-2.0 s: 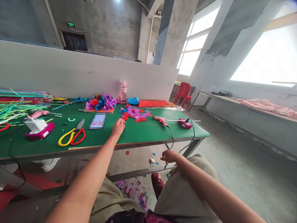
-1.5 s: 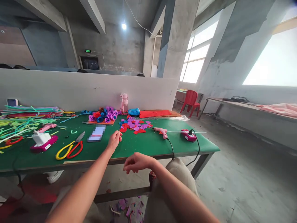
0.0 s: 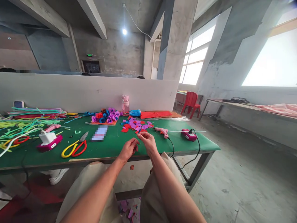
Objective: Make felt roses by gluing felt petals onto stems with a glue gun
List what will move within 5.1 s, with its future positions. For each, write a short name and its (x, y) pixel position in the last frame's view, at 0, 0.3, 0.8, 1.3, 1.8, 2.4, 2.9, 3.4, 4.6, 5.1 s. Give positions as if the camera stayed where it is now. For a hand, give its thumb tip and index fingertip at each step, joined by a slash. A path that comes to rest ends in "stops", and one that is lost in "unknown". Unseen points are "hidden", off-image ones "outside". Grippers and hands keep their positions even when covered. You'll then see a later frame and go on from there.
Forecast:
thin wire stem with blue felt tip: (139, 132) (138, 133) (138, 134) (138, 134) (137, 134) (136, 135) (136, 135) (136, 135) (142, 143) (140, 143)
left hand: (138, 140)/(139, 144) (138, 140)/(138, 142) (138, 140)/(137, 143) (138, 141)/(137, 144) (136, 140)/(135, 143) (136, 140)/(134, 144) (136, 140)/(135, 143) (137, 141)/(135, 143) (99, 168)/(95, 172) (65, 172)/(58, 179)
right hand: (138, 135)/(139, 135) (137, 134)/(138, 136) (136, 136)/(136, 139) (135, 137)/(136, 139) (134, 138)/(136, 137) (134, 138)/(136, 140) (138, 133)/(136, 137) (136, 136)/(134, 139) (142, 145)/(141, 148) (139, 146)/(140, 149)

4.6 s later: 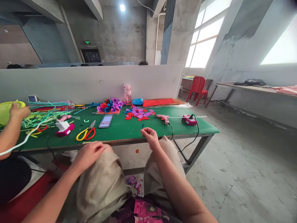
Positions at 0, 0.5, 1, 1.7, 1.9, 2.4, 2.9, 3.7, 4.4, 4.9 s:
left hand: (107, 148)/(104, 150) (80, 150)/(76, 156) unknown

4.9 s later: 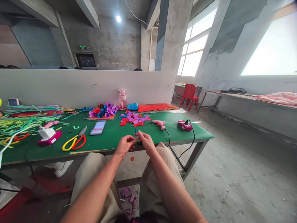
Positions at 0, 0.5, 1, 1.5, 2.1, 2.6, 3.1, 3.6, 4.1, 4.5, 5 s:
left hand: (138, 140)/(135, 142) (139, 141)/(136, 142) (138, 141)/(136, 143) (138, 141)/(136, 143) (139, 141)/(137, 143) (139, 140)/(136, 143) (139, 141)/(136, 143) (138, 141)/(134, 144) (137, 139)/(135, 141) (126, 132)/(127, 136) (136, 141)/(134, 139)

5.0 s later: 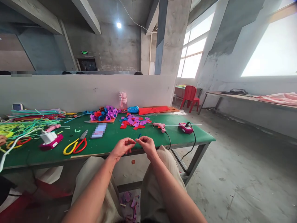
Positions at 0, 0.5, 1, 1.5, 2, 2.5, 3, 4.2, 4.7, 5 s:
thin wire stem with blue felt tip: (138, 138) (135, 137) (134, 138) (129, 134) (115, 112) (118, 118) (115, 118) (115, 118) (123, 122) (128, 124)
blue felt petal: hidden hidden hidden hidden hidden hidden hidden (117, 109) (124, 116) (124, 116)
left hand: (136, 144)/(135, 142) (138, 142)/(135, 145) (137, 142)/(135, 144) (132, 138)/(130, 140) (117, 114)/(116, 116) (119, 120)/(118, 123) (116, 120)/(116, 123) (120, 119)/(120, 122) (129, 125)/(127, 127) (132, 128)/(130, 130)
right hand: (136, 139)/(139, 143) (135, 141)/(136, 142) (135, 141)/(135, 141) (134, 143)/(133, 149) (138, 135)/(138, 139) (127, 116)/(128, 118) (129, 115)/(129, 116) (126, 117)/(128, 118) (138, 124)/(140, 126) (147, 124)/(148, 127)

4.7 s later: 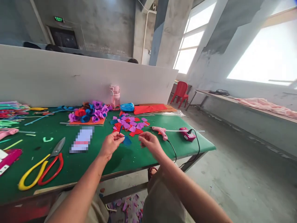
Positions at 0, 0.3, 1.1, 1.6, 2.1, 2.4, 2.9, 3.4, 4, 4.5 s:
thin wire stem with blue felt tip: (119, 132) (126, 136) (120, 143) stops
blue felt petal: (127, 141) (127, 141) (135, 138) (144, 133) (152, 129) (157, 127) (154, 129) (154, 129) (156, 129) (148, 137)
scissors with red and yellow handles: (47, 163) (47, 163) (50, 162) (83, 158) (114, 154) (132, 152) (132, 150) (132, 150) (128, 154) (126, 147)
left hand: (127, 138)/(124, 138) (132, 142)/(128, 143) (64, 155)/(57, 153) unknown
right hand: (140, 137)/(141, 137) (152, 137)/(151, 138) (139, 136)/(140, 138) (138, 136)/(137, 138) (143, 134)/(144, 136) (146, 133)/(148, 135) (144, 134)/(146, 136) (144, 135)/(146, 137) (145, 135)/(147, 135) (135, 147)/(135, 146)

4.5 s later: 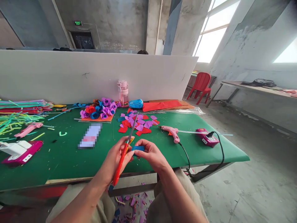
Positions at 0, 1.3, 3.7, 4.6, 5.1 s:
blue felt petal: (138, 149) (147, 145) (143, 136) (134, 146) (131, 146)
scissors with red and yellow handles: (125, 151) (124, 164) (50, 158) stops
pink hot glue gun: (172, 132) (172, 132) (172, 132) (171, 132) (172, 126)
left hand: (136, 150)/(134, 139) (129, 163)/(130, 164) (98, 139)/(97, 136) (135, 142)/(133, 143) (131, 143)/(129, 144)
right hand: (135, 151)/(136, 149) (143, 147)/(144, 146) (145, 137)/(146, 138) (172, 137)/(175, 139) (174, 126)/(166, 129)

